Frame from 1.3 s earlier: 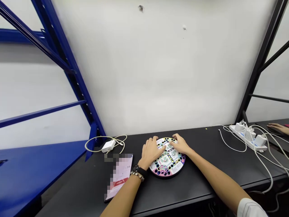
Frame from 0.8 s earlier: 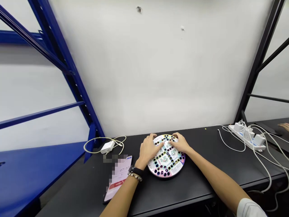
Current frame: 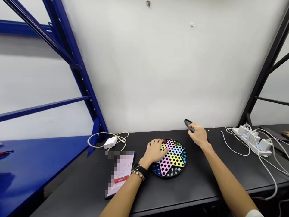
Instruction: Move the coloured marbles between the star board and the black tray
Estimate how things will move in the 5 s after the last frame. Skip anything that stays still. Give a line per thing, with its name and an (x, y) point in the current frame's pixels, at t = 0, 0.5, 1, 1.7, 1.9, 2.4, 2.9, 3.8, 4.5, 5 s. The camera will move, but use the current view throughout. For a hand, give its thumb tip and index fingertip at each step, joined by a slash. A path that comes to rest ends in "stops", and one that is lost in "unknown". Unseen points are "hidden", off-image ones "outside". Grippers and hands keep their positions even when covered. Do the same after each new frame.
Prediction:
round black tray (lid with printed game face): (193, 128) (198, 142) stops
left hand: (168, 148)/(165, 142) (167, 148)/(165, 142) (167, 148)/(165, 142) (167, 148)/(165, 142) (167, 148)/(165, 142) (167, 147)/(165, 143) (166, 147)/(164, 141) (160, 144)/(155, 138) stops
right hand: (190, 131)/(189, 128) (176, 142)/(176, 140) (173, 143)/(174, 143) (176, 143)/(177, 146) (176, 143)/(178, 147) (176, 138)/(179, 145) (187, 134)/(188, 137) (172, 146)/(177, 146) (175, 144)/(177, 148) (175, 144)/(176, 149)

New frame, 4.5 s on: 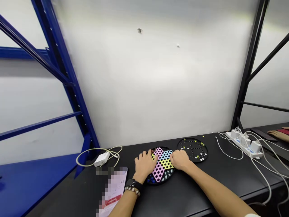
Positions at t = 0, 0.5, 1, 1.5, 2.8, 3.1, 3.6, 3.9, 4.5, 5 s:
right hand: (171, 155)/(174, 159) (171, 154)/(173, 160) (170, 154)/(173, 161) (177, 146)/(179, 154) (171, 156)/(172, 160) (169, 158)/(173, 163) (170, 157)/(173, 161) (169, 158)/(173, 165) (169, 156)/(173, 164) (171, 148)/(177, 157)

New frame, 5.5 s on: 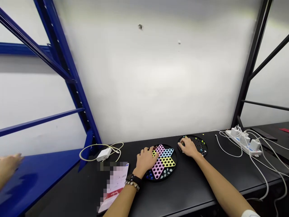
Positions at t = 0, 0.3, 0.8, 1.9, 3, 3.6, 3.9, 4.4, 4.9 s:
round star checkers board: (159, 162) (161, 168) (165, 175) (166, 175) (166, 175) (166, 175) (166, 175) (163, 165) (164, 162)
left hand: (157, 152)/(153, 147) (162, 156)/(162, 149) (169, 165)/(165, 151) (169, 164)/(165, 152) (169, 163)/(166, 153) (169, 163)/(166, 153) (168, 161)/(164, 152) (160, 152)/(155, 151) (158, 152)/(154, 152)
right hand: (179, 144)/(181, 146) (170, 153)/(169, 150) (168, 159)/(166, 155) (167, 153)/(170, 158) (177, 144)/(178, 147) (171, 151)/(175, 158) (182, 142)/(185, 147) (166, 165)/(166, 151) (169, 160)/(170, 146)

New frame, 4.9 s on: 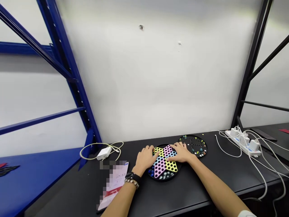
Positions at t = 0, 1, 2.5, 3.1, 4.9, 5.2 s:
left hand: (157, 152)/(154, 151) (155, 150)/(154, 153) (154, 150)/(153, 155) (173, 148)/(172, 152) (171, 152)/(172, 150) (167, 152)/(167, 149)
right hand: (168, 159)/(170, 145) (169, 159)/(170, 145) (169, 159)/(170, 146) (170, 142)/(167, 152) (168, 143)/(170, 151) (183, 141)/(184, 146)

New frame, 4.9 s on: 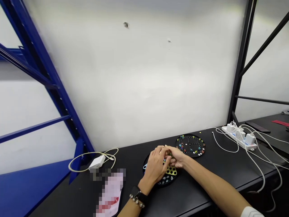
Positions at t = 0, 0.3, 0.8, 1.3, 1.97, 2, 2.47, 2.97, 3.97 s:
round star checkers board: (161, 167) (161, 167) (163, 163) (159, 155) (160, 158) stops
left hand: (169, 155)/(169, 152) (164, 155)/(164, 151) (167, 168)/(164, 154) (153, 156)/(147, 153) (150, 156)/(149, 156) (150, 157)/(150, 157) (147, 155)/(145, 158) (171, 151)/(170, 152) (146, 158)/(146, 158)
right hand: (165, 145)/(167, 153) (181, 141)/(182, 146) (174, 145)/(174, 144) (167, 156)/(168, 154) (167, 157)/(169, 157) (167, 157)/(169, 157) (167, 157)/(169, 157) (165, 146)/(164, 154) (168, 144)/(166, 152)

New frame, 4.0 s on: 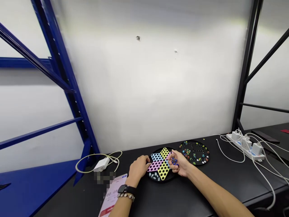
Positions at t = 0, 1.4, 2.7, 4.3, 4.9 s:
round star checkers board: (163, 164) (164, 164) (165, 168) (168, 171) (168, 171)
left hand: (149, 163)/(149, 163) (164, 169)/(162, 158) (152, 166)/(154, 157) (157, 161)/(154, 164) (155, 156)/(152, 164)
right hand: (172, 150)/(170, 158) (180, 151)/(180, 149) (169, 163)/(173, 168) stops

